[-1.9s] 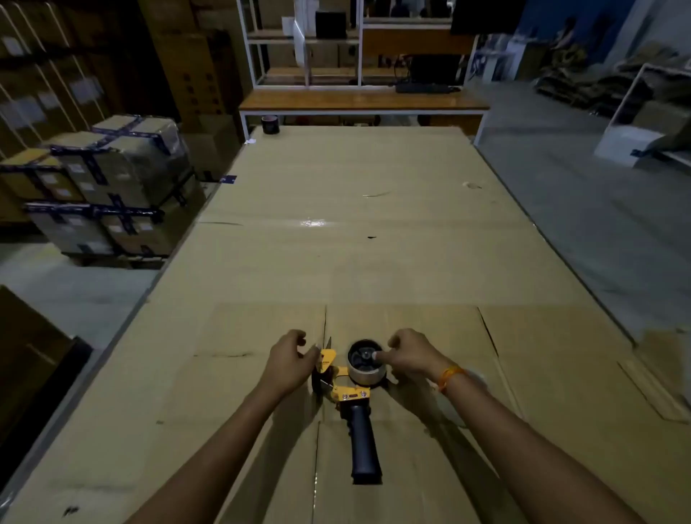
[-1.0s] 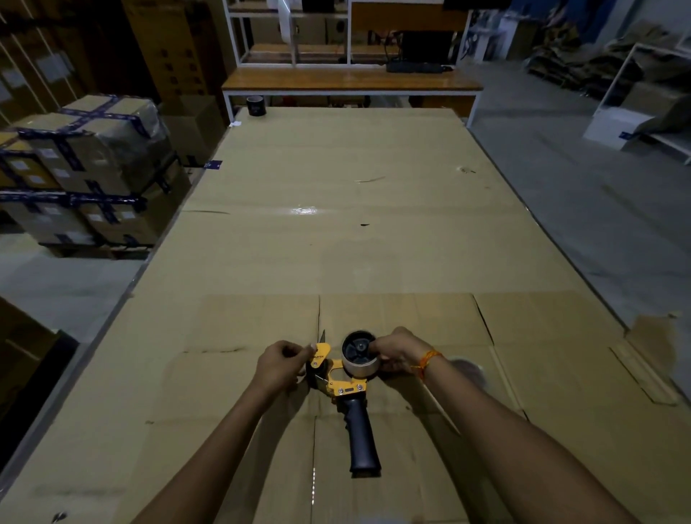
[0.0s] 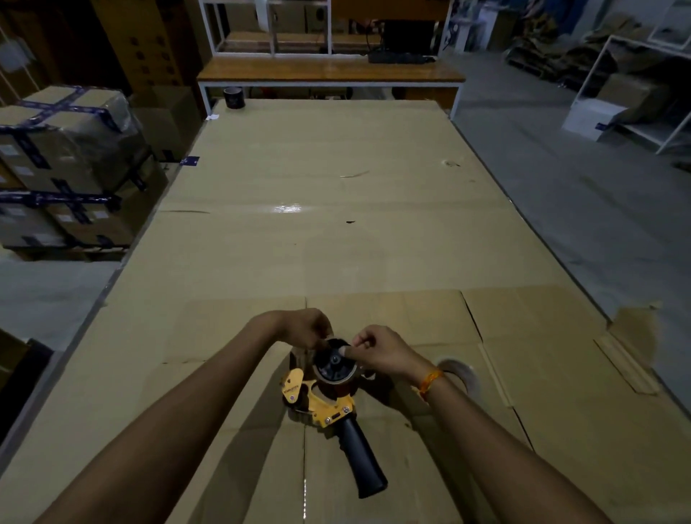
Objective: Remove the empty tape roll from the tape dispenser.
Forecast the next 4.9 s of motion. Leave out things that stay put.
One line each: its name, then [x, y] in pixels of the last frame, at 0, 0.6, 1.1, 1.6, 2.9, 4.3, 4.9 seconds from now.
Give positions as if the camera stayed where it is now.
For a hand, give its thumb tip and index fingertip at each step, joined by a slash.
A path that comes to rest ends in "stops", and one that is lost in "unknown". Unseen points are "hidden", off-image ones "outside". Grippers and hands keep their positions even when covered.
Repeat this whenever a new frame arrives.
left hand: [324, 345]/[324, 342] [318, 346]/[321, 340] [316, 347]/[321, 336] [321, 390]/[324, 380] [317, 346]/[311, 342] [319, 361]/[314, 350] [336, 352]/[333, 343]
right hand: [342, 349]/[354, 348] [329, 389]/[336, 344] [326, 390]/[333, 347] [335, 389]/[337, 352] [334, 387]/[337, 347] [339, 392]/[339, 342] [333, 385]/[334, 341]

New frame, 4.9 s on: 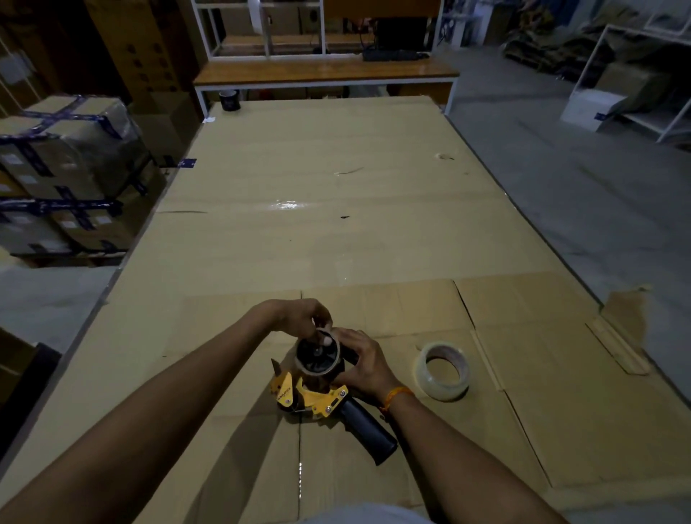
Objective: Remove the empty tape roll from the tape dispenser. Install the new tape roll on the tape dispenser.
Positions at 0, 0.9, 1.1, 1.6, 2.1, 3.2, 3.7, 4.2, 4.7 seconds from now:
yellow and black tape dispenser: [328, 401] [331, 392] [335, 393] [335, 394] [337, 388] [333, 396] [334, 392] stops
empty cardboard tape core: [317, 354] [319, 347] [325, 348] [329, 347] [327, 318] [413, 303] [434, 315] stops
full clear tape roll: [442, 371] [442, 371] [442, 371] [442, 371] [442, 371] [442, 371] [442, 371] [442, 369] [357, 333]
left hand: [328, 340]/[327, 331] [326, 333]/[331, 327] [338, 347]/[335, 326] [338, 371]/[337, 334] [339, 336]/[327, 299] [393, 361]/[370, 318] [369, 401]/[364, 389] [346, 407]/[349, 381] [340, 398]/[343, 383]
right hand: [327, 372]/[327, 330] [335, 364]/[329, 324] [335, 370]/[332, 339] [339, 372]/[331, 345] [339, 368]/[335, 339] [403, 329]/[420, 284] [420, 326]/[451, 303] [425, 392]/[440, 355] [350, 365]/[363, 306]

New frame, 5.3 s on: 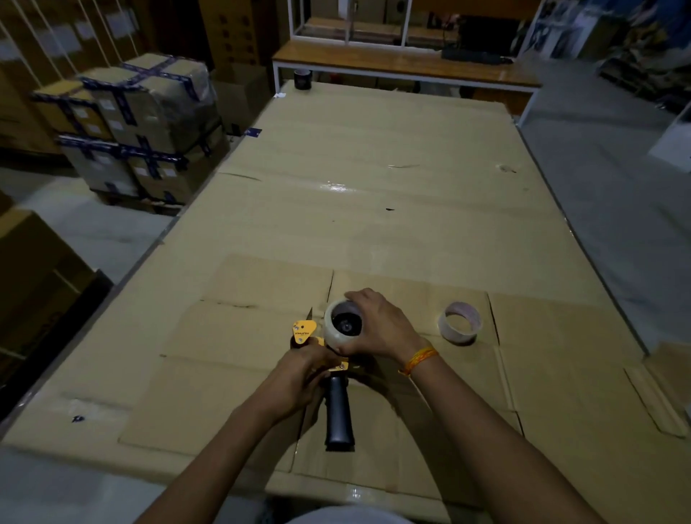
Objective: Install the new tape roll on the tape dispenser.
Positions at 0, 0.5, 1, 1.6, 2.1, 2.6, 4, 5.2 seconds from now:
yellow and black tape dispenser: [334, 366] [329, 365] [323, 364] [324, 364] [324, 367] [328, 365] [336, 366] [351, 356]
left hand: [326, 371]/[340, 359] [326, 373]/[320, 349] [314, 371]/[289, 339] [315, 383]/[294, 341] [280, 382]/[294, 339] [318, 346]/[314, 339] [321, 358]/[314, 360] [300, 357]/[294, 359]
right hand: [335, 347]/[347, 293] [330, 347]/[340, 300] [340, 355]/[333, 311] [310, 380]/[315, 347] [314, 381]/[300, 363] [319, 399]/[334, 353] [338, 395]/[350, 392] [367, 385]/[377, 378]

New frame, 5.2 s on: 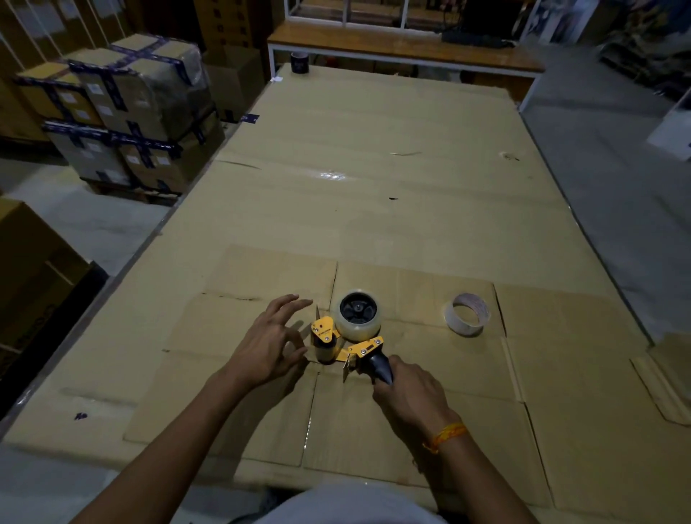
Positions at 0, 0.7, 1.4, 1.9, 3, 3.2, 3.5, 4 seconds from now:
full clear tape roll: [357, 313] [357, 314] [355, 315] [355, 313] [356, 313] [357, 314] [358, 314] [380, 321]
left hand: [308, 351]/[301, 353] [297, 325]/[295, 326] [309, 307]/[311, 305] [308, 313]/[310, 313] [311, 312]/[315, 310] [308, 308]/[313, 306] [299, 303]/[306, 299] [304, 315]/[302, 320]
right hand: [376, 379]/[386, 371] [389, 380]/[395, 368] [393, 378]/[396, 361] [367, 381]/[386, 331] [348, 355]/[386, 376] [348, 356]/[387, 377] [348, 360]/[383, 381] [349, 360]/[361, 385]

